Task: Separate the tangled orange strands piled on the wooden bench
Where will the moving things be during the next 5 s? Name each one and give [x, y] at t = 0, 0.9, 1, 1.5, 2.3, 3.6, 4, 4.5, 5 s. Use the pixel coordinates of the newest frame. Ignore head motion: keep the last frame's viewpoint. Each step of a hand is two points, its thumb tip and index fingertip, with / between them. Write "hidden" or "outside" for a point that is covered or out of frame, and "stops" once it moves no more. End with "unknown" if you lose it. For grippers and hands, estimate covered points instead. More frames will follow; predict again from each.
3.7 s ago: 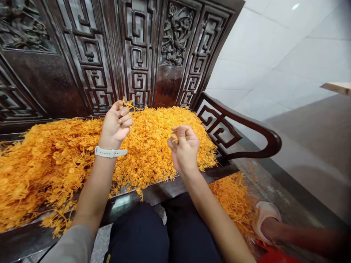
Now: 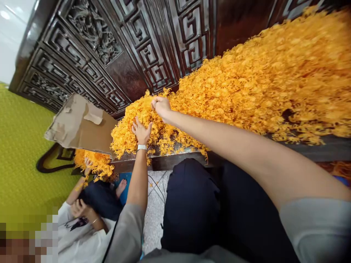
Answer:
orange branching strand: [150, 107] [176, 51] [179, 50] [180, 78] [171, 79] [178, 91] [174, 81] [183, 84] [178, 101]
left hand: [151, 123]/[137, 117] [177, 95]/[169, 85] [199, 86]/[181, 76] [192, 114]/[194, 112] [176, 101]/[175, 107] [171, 92]/[177, 105] [176, 96]/[180, 108] [180, 104]/[176, 119] [174, 102]/[178, 117]
right hand: [153, 102]/[151, 104] [183, 51]/[187, 58] [177, 70]/[182, 65] [191, 57]/[193, 62] [181, 69]/[182, 68] [221, 23]/[212, 24] [169, 87]/[178, 93] [194, 48]/[202, 67] [205, 57]/[205, 57]

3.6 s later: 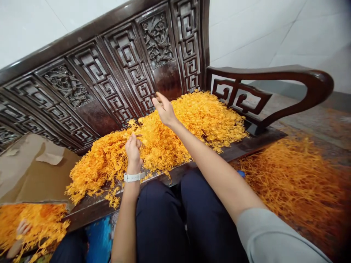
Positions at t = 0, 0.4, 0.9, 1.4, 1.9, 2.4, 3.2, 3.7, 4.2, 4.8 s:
orange branching strand: [138, 130] [135, 124] [141, 126] [140, 137] [137, 127] [143, 141] [137, 137] [137, 136] [137, 139] [153, 135]
left hand: [133, 131]/[139, 139] [138, 133]/[142, 141] [141, 138]/[139, 149] [136, 137]/[140, 148] [144, 135]/[147, 148] [141, 139]/[144, 151] [139, 140]/[141, 154] [135, 136]/[141, 145] [137, 141]/[139, 154] [158, 144]/[150, 156]
right hand: [154, 100]/[153, 98] [132, 128]/[139, 131] [144, 108]/[151, 116] [153, 111]/[154, 110] [137, 116]/[147, 125] [161, 109]/[165, 105] unknown

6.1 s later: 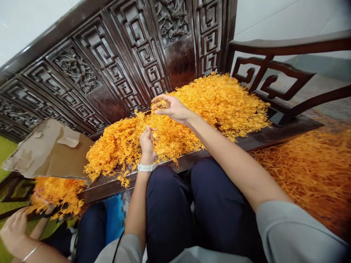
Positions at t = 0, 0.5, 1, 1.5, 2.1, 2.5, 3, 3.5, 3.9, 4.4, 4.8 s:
orange branching strand: [153, 120] [145, 125] [139, 129] [151, 96] [139, 99] [126, 105] [138, 101] [145, 99] [150, 103] [141, 106] [143, 107]
right hand: [154, 114]/[153, 105] [148, 124]/[158, 124] unknown

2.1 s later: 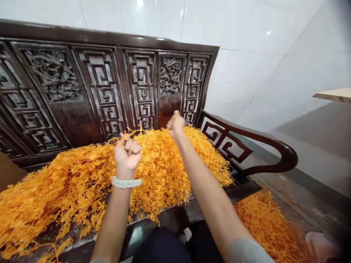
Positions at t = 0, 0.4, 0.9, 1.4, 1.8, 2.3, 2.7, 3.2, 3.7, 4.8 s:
orange branching strand: [132, 134] [113, 135] [133, 138] [144, 139] [143, 141] [134, 144] [135, 145] [127, 136] [116, 133] [130, 141]
left hand: [118, 134]/[122, 141] [96, 137]/[97, 144] [118, 138]/[120, 151] [112, 134]/[119, 157] [124, 134]/[124, 153] [106, 134]/[109, 156] [113, 133]/[116, 151] [106, 137]/[111, 150] [101, 139]/[106, 151] [152, 142]/[147, 144]
right hand: [176, 108]/[176, 120] [162, 104]/[165, 116] [133, 111]/[134, 121] [155, 103]/[165, 111] [155, 105]/[159, 115] unknown

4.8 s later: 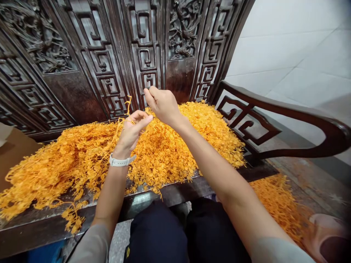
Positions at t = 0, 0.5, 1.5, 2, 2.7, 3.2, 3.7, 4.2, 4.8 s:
orange branching strand: [127, 117] [154, 134] [134, 108] [148, 114] [147, 107] [118, 111] [118, 110] [124, 112] [133, 125]
left hand: [154, 118]/[148, 121] [166, 127]/[164, 128] [143, 115]/[140, 115] [160, 121]/[153, 131] [151, 112]/[146, 123] [129, 107]/[131, 116] [131, 109]/[133, 116] [136, 112]/[136, 122] [147, 123]/[141, 131]
right hand: [146, 90]/[152, 102] [207, 64]/[206, 79] unknown

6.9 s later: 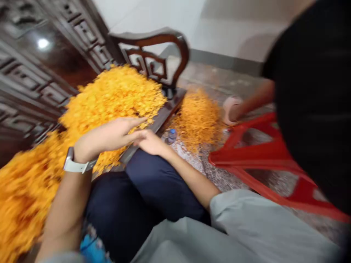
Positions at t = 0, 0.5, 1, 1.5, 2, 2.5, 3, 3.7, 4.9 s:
orange leafy sprig: hidden hidden hidden hidden hidden [61, 163] outside [31, 143] outside
left hand: [146, 137]/[148, 127] [88, 181]/[80, 178] [93, 179]/[91, 173] [55, 185]/[53, 184] [24, 183]/[30, 181] [53, 188]/[42, 182] [60, 188]/[45, 183] [28, 136]/[50, 140] [16, 121]/[26, 126]

